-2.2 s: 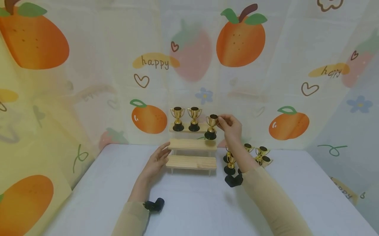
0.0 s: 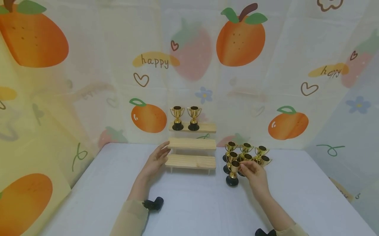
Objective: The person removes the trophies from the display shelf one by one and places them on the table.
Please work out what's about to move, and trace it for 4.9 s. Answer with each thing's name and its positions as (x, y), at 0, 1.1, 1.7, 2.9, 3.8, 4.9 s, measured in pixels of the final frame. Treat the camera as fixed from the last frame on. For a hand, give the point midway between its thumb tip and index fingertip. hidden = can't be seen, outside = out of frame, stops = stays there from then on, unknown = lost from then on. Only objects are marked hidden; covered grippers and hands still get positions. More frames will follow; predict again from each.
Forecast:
right hand: (237, 164) (236, 166) (236, 167) (239, 159) (225, 127) (203, 109)

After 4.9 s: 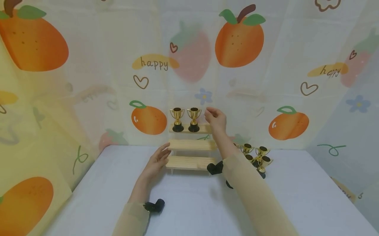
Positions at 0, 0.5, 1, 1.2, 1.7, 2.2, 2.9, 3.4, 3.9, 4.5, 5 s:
small gold trophy with black base: (194, 119) (194, 119) (193, 119) (193, 119) (195, 118) (200, 125) (209, 133) (220, 134) (233, 143) (248, 152) (257, 161)
right hand: (202, 110) (198, 110) (196, 110) (196, 110) (197, 109) (202, 116) (211, 123) (223, 125) (238, 133) (254, 143) (261, 152)

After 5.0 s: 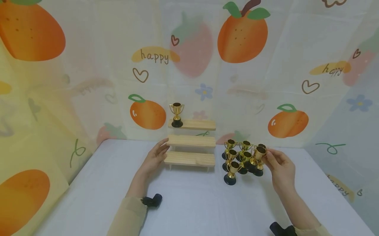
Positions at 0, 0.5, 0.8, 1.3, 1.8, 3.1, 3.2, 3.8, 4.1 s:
small gold trophy with black base: (256, 159) (253, 166) (251, 170) (250, 173) stops
right hand: (261, 150) (257, 158) (255, 162) (253, 165) (253, 166) (258, 161) (259, 157) (244, 138) (230, 130)

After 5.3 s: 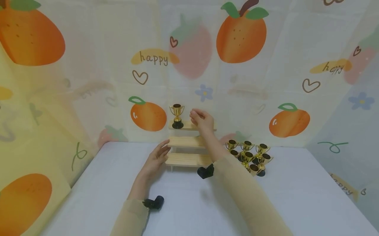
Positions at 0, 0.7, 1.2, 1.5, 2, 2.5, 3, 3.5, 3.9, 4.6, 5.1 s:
small gold trophy with black base: (177, 116) (177, 116) (177, 116) (177, 116) (181, 116) (186, 116) (199, 123) (214, 128) (232, 133) (272, 152) (275, 166)
right hand: (189, 111) (182, 108) (180, 107) (179, 107) (183, 108) (189, 107) (203, 114) (219, 119) (238, 124) (279, 144) (282, 157)

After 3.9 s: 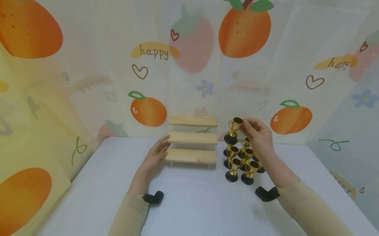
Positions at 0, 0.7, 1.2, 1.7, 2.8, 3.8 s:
small gold trophy with black base: (233, 130) (273, 150) (276, 163) (268, 172) stops
right hand: (239, 121) (281, 142) (283, 155) (275, 164) stops

